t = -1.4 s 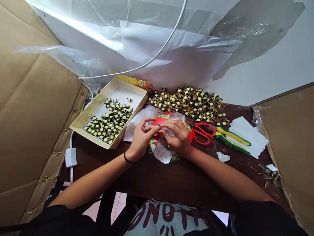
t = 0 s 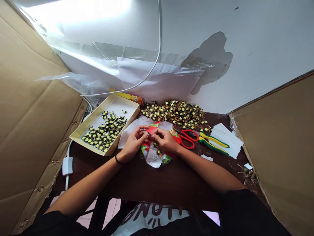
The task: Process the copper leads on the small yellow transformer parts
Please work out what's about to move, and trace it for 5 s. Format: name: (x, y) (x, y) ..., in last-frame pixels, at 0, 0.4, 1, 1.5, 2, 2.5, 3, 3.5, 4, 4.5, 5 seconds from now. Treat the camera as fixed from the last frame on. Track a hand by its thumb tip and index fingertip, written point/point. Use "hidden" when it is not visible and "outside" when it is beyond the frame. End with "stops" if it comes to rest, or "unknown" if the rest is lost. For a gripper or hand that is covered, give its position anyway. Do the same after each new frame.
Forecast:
left hand: (151, 134)/(149, 129) (152, 136)/(150, 129) (154, 137)/(150, 134) (154, 139)/(149, 137) (156, 141)/(151, 138) (154, 136)/(149, 134) (155, 137)/(150, 133) (156, 140)/(151, 136) (156, 140)/(151, 136) (156, 137)/(150, 135) (154, 136)/(149, 134)

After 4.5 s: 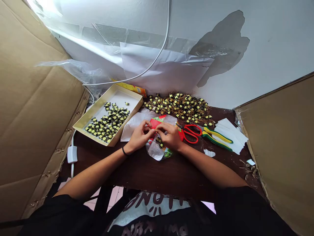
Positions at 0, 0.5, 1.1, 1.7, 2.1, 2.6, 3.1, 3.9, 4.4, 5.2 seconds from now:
left hand: (158, 130)/(152, 128) (157, 128)/(151, 127) (158, 133)/(153, 129) (155, 129)/(154, 118) (155, 127)/(155, 120) (153, 128)/(156, 123) (153, 128)/(153, 123) (153, 130)/(152, 126) (154, 130)/(155, 120) (156, 130)/(156, 122)
right hand: (156, 130)/(155, 133) (156, 128)/(156, 132) (156, 129)/(157, 132) (155, 132)/(157, 125) (155, 131)/(154, 126) (154, 132)/(152, 126) (155, 132)/(152, 127) (154, 133)/(149, 130) (155, 132)/(153, 128) (156, 127)/(157, 129)

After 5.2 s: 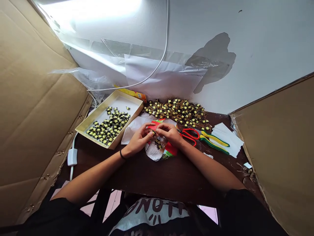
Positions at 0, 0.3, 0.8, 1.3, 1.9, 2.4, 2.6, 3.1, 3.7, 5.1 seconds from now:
right hand: (155, 130)/(156, 132) (156, 128)/(156, 130) (155, 131)/(156, 131) (153, 130)/(155, 131) (155, 131)/(156, 132) (155, 132)/(156, 132) (155, 131)/(156, 131) (155, 132)/(155, 131) (155, 133)/(156, 131) (160, 126)/(161, 127)

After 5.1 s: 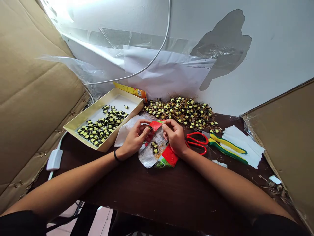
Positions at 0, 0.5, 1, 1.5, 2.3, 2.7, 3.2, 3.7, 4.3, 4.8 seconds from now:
right hand: (161, 124)/(162, 126) (158, 126)/(157, 127) (158, 126)/(157, 128) (155, 128)/(156, 132) (154, 132)/(156, 134) (155, 131)/(156, 133) (154, 134)/(153, 138) (156, 129)/(156, 132) (156, 129)/(157, 135) (155, 132)/(158, 137)

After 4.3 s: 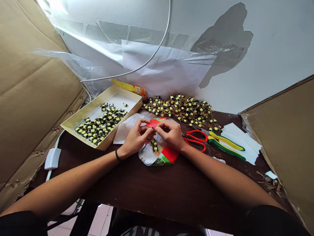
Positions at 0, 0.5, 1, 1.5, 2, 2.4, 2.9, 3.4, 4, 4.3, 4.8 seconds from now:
right hand: (155, 127)/(157, 133) (155, 130)/(157, 135) (154, 130)/(156, 134) (154, 129)/(154, 133) (155, 128)/(156, 132) (155, 128)/(156, 132) (155, 129)/(155, 134) (154, 129)/(156, 134) (154, 127)/(156, 130) (156, 127)/(155, 122) (153, 130)/(154, 123)

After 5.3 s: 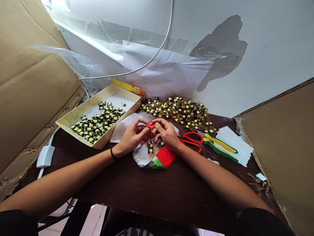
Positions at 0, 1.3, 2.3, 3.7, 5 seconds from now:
right hand: (153, 124)/(152, 124) (151, 131)/(151, 135) (152, 130)/(153, 134) (148, 134)/(149, 130) (152, 132)/(153, 131)

